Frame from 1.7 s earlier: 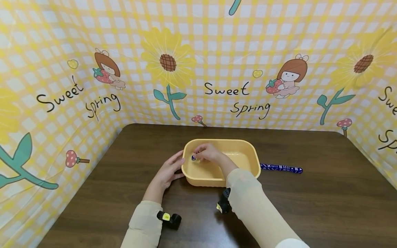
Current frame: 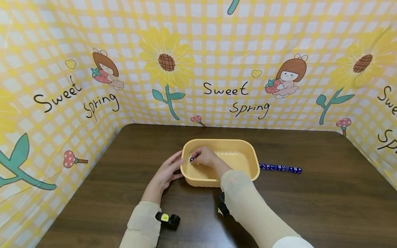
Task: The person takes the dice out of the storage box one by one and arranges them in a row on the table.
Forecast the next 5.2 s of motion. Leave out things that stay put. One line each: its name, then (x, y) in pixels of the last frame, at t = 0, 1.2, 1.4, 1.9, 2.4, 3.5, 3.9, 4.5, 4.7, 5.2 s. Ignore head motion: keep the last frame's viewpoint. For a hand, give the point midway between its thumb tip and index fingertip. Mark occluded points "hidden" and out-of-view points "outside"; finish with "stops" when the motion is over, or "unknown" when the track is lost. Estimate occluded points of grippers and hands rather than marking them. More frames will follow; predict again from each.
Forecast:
blue die with white pips: (192, 159) (196, 151) (201, 145) (218, 134) (244, 130) (297, 155) (304, 165) (304, 170) stops
right hand: (185, 160) (190, 151) (195, 145) (212, 135) (237, 131) (290, 154) (296, 164) (295, 169) stops

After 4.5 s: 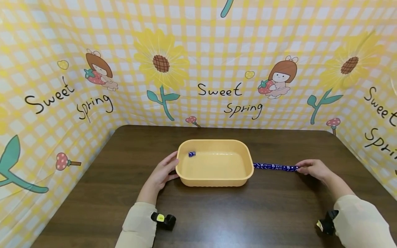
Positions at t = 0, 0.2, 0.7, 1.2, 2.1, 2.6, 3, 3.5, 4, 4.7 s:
right hand: (288, 168) (288, 168) (287, 168) (295, 160) (284, 132) (261, 123) (241, 123) (218, 125) (198, 136) (186, 147)

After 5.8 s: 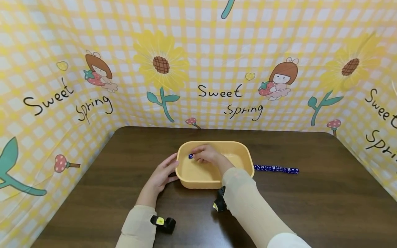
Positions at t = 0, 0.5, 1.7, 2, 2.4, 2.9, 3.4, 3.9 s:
blue die with white pips: (192, 156) (194, 157) (192, 160) (192, 157) (195, 150) (212, 140) (232, 135) (257, 140)
right hand: (186, 154) (186, 156) (185, 161) (186, 158) (189, 151) (205, 140) (225, 135) (249, 140)

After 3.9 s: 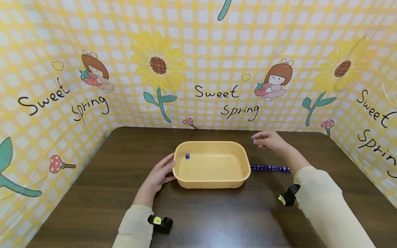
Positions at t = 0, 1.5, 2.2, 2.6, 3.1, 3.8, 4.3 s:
blue die with white pips: (253, 140) (295, 168) stops
right hand: (246, 140) (287, 166) (287, 168) (286, 168) (288, 165) (293, 146) (286, 129)

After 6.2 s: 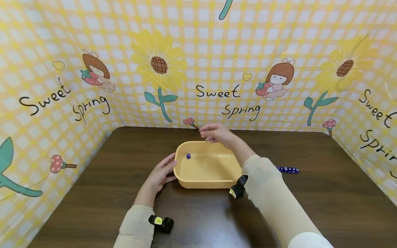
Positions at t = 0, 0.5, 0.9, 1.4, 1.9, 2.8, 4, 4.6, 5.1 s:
blue die with white pips: (189, 156) (189, 156) (189, 156) (189, 156) (189, 156) (189, 158) (190, 160) (189, 153) (199, 143)
right hand: (195, 132) (185, 143) (182, 150) (181, 153) (181, 154) (182, 160) (182, 161) (183, 155) (191, 144)

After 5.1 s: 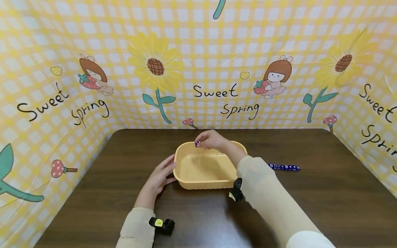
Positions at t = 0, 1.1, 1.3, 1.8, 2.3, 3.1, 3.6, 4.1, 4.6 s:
blue die with white pips: (197, 144) (245, 127) (258, 129) (276, 137) (296, 152) (303, 165) (303, 167) stops
right hand: (190, 144) (237, 127) (249, 129) (268, 136) (288, 151) (294, 164) stops

